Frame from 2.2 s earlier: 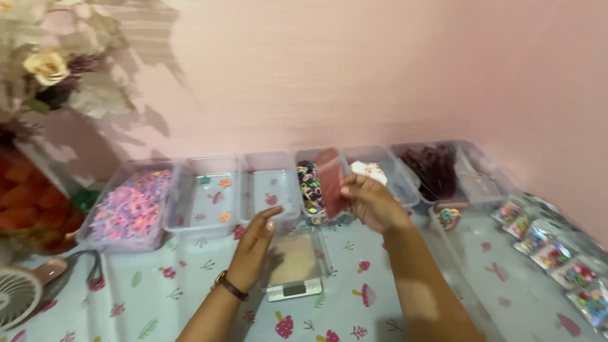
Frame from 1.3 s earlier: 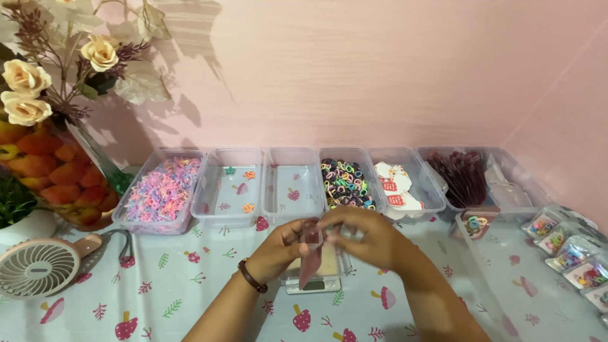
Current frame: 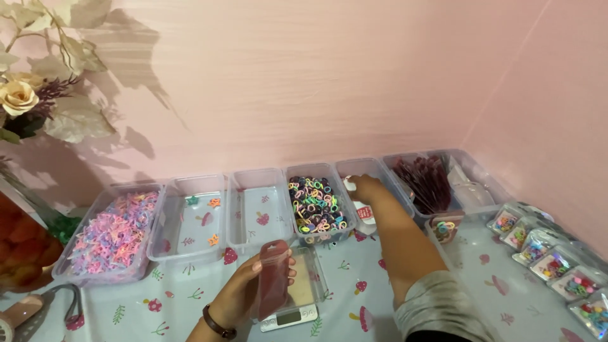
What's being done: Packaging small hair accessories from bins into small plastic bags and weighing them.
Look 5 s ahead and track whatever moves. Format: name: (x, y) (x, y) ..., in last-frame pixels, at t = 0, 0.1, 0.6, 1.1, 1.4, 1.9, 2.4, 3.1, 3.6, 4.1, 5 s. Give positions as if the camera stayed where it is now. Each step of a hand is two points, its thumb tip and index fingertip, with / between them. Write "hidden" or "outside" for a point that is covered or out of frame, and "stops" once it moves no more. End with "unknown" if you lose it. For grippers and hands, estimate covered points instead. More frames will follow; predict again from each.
small pink zip pouch: (273, 278) (272, 277) (267, 270) (273, 274) (279, 289) (277, 311) (279, 305) (262, 264) (260, 263) stops
floral thank-you card: hidden (351, 180) (368, 184) (320, 205) (289, 262) (291, 294) (285, 297) (261, 275) (259, 272) stops
left hand: (261, 264)/(289, 253) (260, 261)/(288, 251) (251, 253)/(283, 245) (262, 263)/(286, 249) (272, 274)/(299, 266) (277, 300)/(307, 293) (276, 290)/(304, 279) (246, 253)/(276, 246) (240, 249)/(274, 244) (236, 246)/(271, 239) (236, 246)/(270, 241)
right hand: (346, 195)/(349, 179) (357, 186)/(352, 181) (364, 184)/(380, 188) (330, 214)/(321, 187) (297, 251)/(292, 249) (297, 290)/(292, 278) (294, 277)/(283, 280) (331, 226)/(312, 217) (306, 233)/(295, 203) (315, 204)/(309, 201) (314, 214)/(310, 211)

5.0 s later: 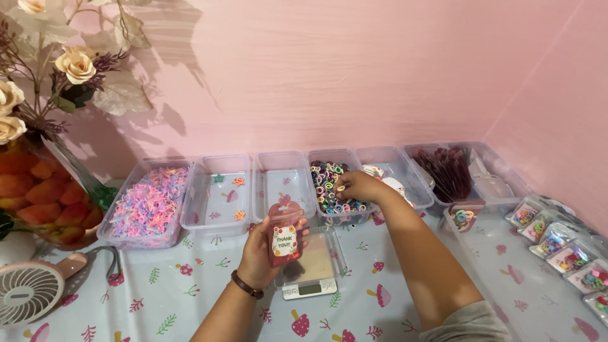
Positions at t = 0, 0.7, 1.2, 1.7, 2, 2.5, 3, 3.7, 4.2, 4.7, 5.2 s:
small pink zip pouch: (285, 234) (286, 234) (286, 234) (288, 235) (294, 238) (302, 245) (308, 244) (307, 240) (302, 235) (280, 228) (283, 234)
floral thank-you card: (284, 241) (285, 242) (286, 241) (287, 242) (293, 246) (302, 252) (303, 253) (303, 252) (298, 247) (280, 240) (284, 245)
bunch of pink, yellow and dark hair ties: (340, 188) (336, 196) (338, 187) (342, 189) (328, 193) (310, 216) (310, 223) (311, 233) (299, 245) (281, 239) (284, 244)
dark blue-gray hair tie: hidden hidden hidden hidden (334, 202) (318, 303) (318, 303) (318, 303) (318, 303) hidden hidden
left hand: (268, 218)/(298, 216) (268, 218)/(299, 216) (269, 218)/(300, 216) (270, 218)/(302, 217) (278, 221)/(308, 220) (296, 223)/(318, 227) (306, 233)/(320, 232) (302, 233)/(319, 223) (292, 226)/(313, 218) (261, 216)/(290, 206) (265, 219)/(299, 210)
right hand: (338, 195)/(334, 193) (337, 199)/(335, 202) (338, 190)/(334, 191) (345, 191)/(339, 187) (331, 202)/(330, 198) (320, 218)/(313, 218) (328, 232)/(322, 240) (323, 220)/(311, 225) (324, 222)/(308, 220) (322, 302)/(320, 307) (337, 310)/(327, 312)

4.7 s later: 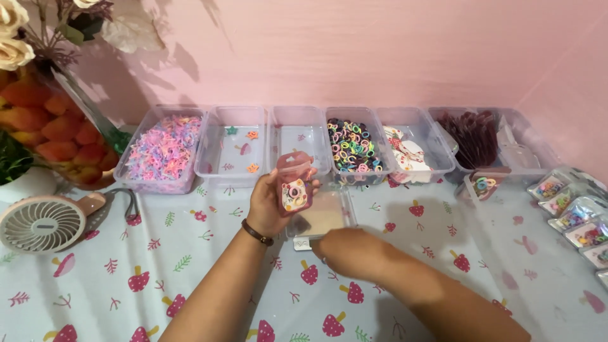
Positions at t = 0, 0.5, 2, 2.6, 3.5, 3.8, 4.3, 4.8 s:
small pink zip pouch: (295, 184) (298, 190) (314, 208) (313, 209) (316, 213) (316, 212) (305, 192) (299, 191)
floral thank-you card: (295, 196) (298, 200) (312, 215) (310, 215) hidden hidden (304, 205) (299, 202)
bunch of pink, yellow and dark hair ties: (295, 195) (299, 199) (314, 213) (313, 212) hidden hidden (304, 205) (299, 203)
left hand: (276, 171)/(306, 162) (281, 173)/(316, 167) (315, 196)/(335, 194) (314, 195)/(335, 194) (323, 200)/(342, 203) (321, 200)/(321, 216) (290, 175)/(318, 169) (281, 173)/(309, 168)
right hand: (332, 258)/(329, 263) (345, 268)/(335, 268) (333, 190)/(328, 181) (334, 192)/(332, 189) (343, 216)/(329, 210) (352, 216)/(322, 201) (371, 159)/(357, 152) (368, 152)/(359, 151)

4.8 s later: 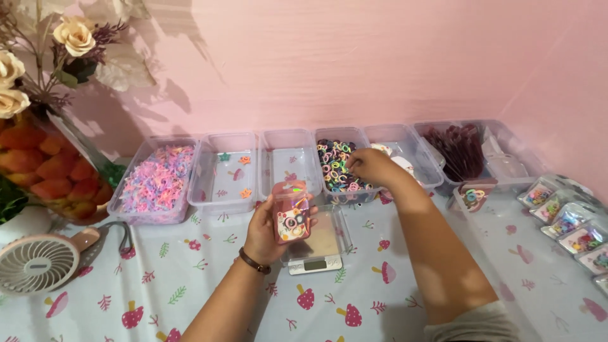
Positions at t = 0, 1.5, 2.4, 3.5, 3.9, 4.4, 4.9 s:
small pink zip pouch: (291, 213) (290, 214) (300, 219) (308, 225) (310, 224) (296, 214) (292, 216)
floral thank-you card: (292, 224) (290, 226) (299, 232) (304, 238) (306, 237) (297, 227) (293, 228)
bunch of pink, yellow and dark hair ties: (292, 225) (290, 226) (299, 232) (305, 238) (306, 237) (297, 229) (293, 229)
bunch of blue and pink hair ties: hidden (346, 168) (328, 184) (309, 228) (311, 228) (296, 216) (293, 216)
left hand: (272, 196)/(300, 190) (270, 198)/(299, 190) (282, 200)/(315, 196) (304, 211)/(321, 200) (304, 209)/(323, 198) (267, 195)/(308, 196) (262, 194)/(305, 198)
right hand: (357, 170)/(348, 170) (351, 173)/(343, 168) (332, 187)/(328, 172) (326, 221)/(321, 225) (323, 224)/(314, 225) (358, 153)/(345, 171) (339, 181)/(335, 177)

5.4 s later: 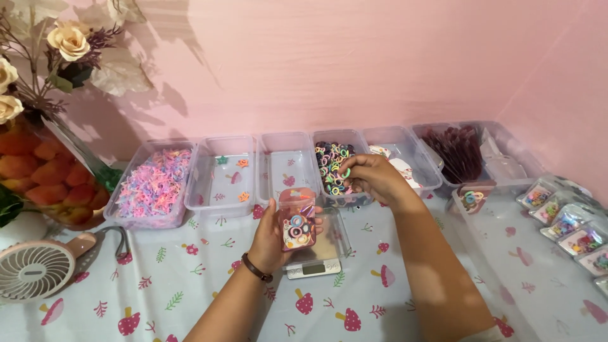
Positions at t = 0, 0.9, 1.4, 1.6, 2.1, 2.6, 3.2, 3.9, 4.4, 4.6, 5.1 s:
small pink zip pouch: (296, 219) (311, 230) (312, 228) (312, 229) (314, 228) (313, 225) (309, 224) (310, 224) (310, 231) (305, 222) (295, 218)
floral thank-you card: (296, 233) (306, 241) (307, 240) (308, 241) (309, 241) (309, 238) (307, 237) (307, 238) (306, 245) (303, 238) (295, 231)
bunch of pink, yellow and dark hair ties: (297, 234) (306, 240) (307, 240) (308, 241) (309, 241) (308, 239) (307, 239) (307, 239) (306, 246) (303, 239) (295, 234)
bunch of blue and pink hair ties: (297, 221) (310, 229) (312, 231) (311, 232) (313, 235) (317, 235) (318, 234) (317, 234) hidden hidden hidden
green hair tie: (346, 173) (317, 206) (319, 217) (318, 220) (316, 229) (314, 224) (309, 217) (308, 219) (307, 233) (300, 226) (291, 221)
left hand: (273, 199)/(312, 202) (299, 204)/(325, 216) (305, 210)/(324, 211) (305, 210)/(326, 211) (319, 208)/(327, 208) (301, 208)/(326, 210) (293, 196)/(326, 209) (294, 204)/(324, 208) (302, 210)/(323, 207) (288, 202)/(316, 199) (277, 200)/(303, 194)
right hand: (346, 174)/(341, 171) (322, 209)/(318, 203) (329, 216)/(315, 218) (333, 214)/(312, 216) (332, 217)/(320, 224) (318, 217)/(323, 223) (322, 215)/(313, 208) (329, 209)/(312, 204) (330, 216)/(310, 212) (345, 177)/(327, 175) (332, 192)/(326, 178)

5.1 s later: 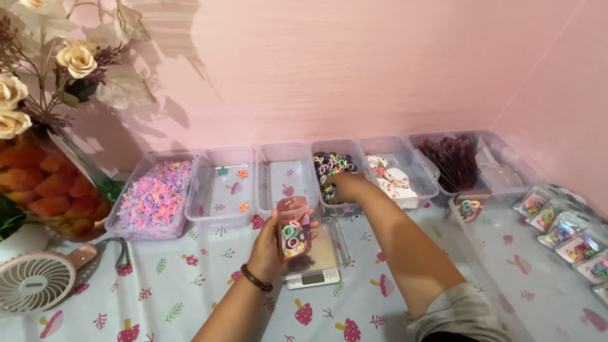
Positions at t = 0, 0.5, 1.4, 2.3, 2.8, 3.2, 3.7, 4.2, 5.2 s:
small pink zip pouch: (294, 228) (291, 227) (303, 233) (308, 239) (307, 242) (307, 239) (309, 240) (309, 238) (305, 228)
floral thank-you card: (294, 241) (291, 241) (301, 246) (303, 250) (304, 252) (302, 251) (305, 253) (304, 249) (303, 242)
bunch of pink, yellow and dark hair ties: (294, 244) (291, 243) (301, 249) (303, 253) (304, 255) (302, 254) (305, 257) (304, 253) (302, 245)
green hair tie: (289, 232) (286, 230) (300, 237) (305, 248) (305, 247) (305, 246) (308, 247) (308, 244) (303, 235)
pale orange hair tie: hidden (335, 174) (322, 195) (310, 241) (304, 239) (303, 236) (305, 238) (307, 237) (301, 226)
left hand: (276, 211)/(301, 205) (274, 210)/(301, 204) (293, 217)/(311, 208) (305, 224)/(320, 211) (300, 225)/(319, 216) (298, 223)/(320, 214) (302, 223)/(322, 213) (301, 223)/(321, 210) (287, 214)/(300, 195)
right hand: (330, 202)/(324, 188) (338, 174)/(339, 179) (322, 199)/(317, 188) (329, 235)/(315, 240) (325, 236)/(300, 225) (331, 230)/(310, 221) (327, 234)/(310, 229) (321, 235)/(318, 236) (318, 219)/(315, 217)

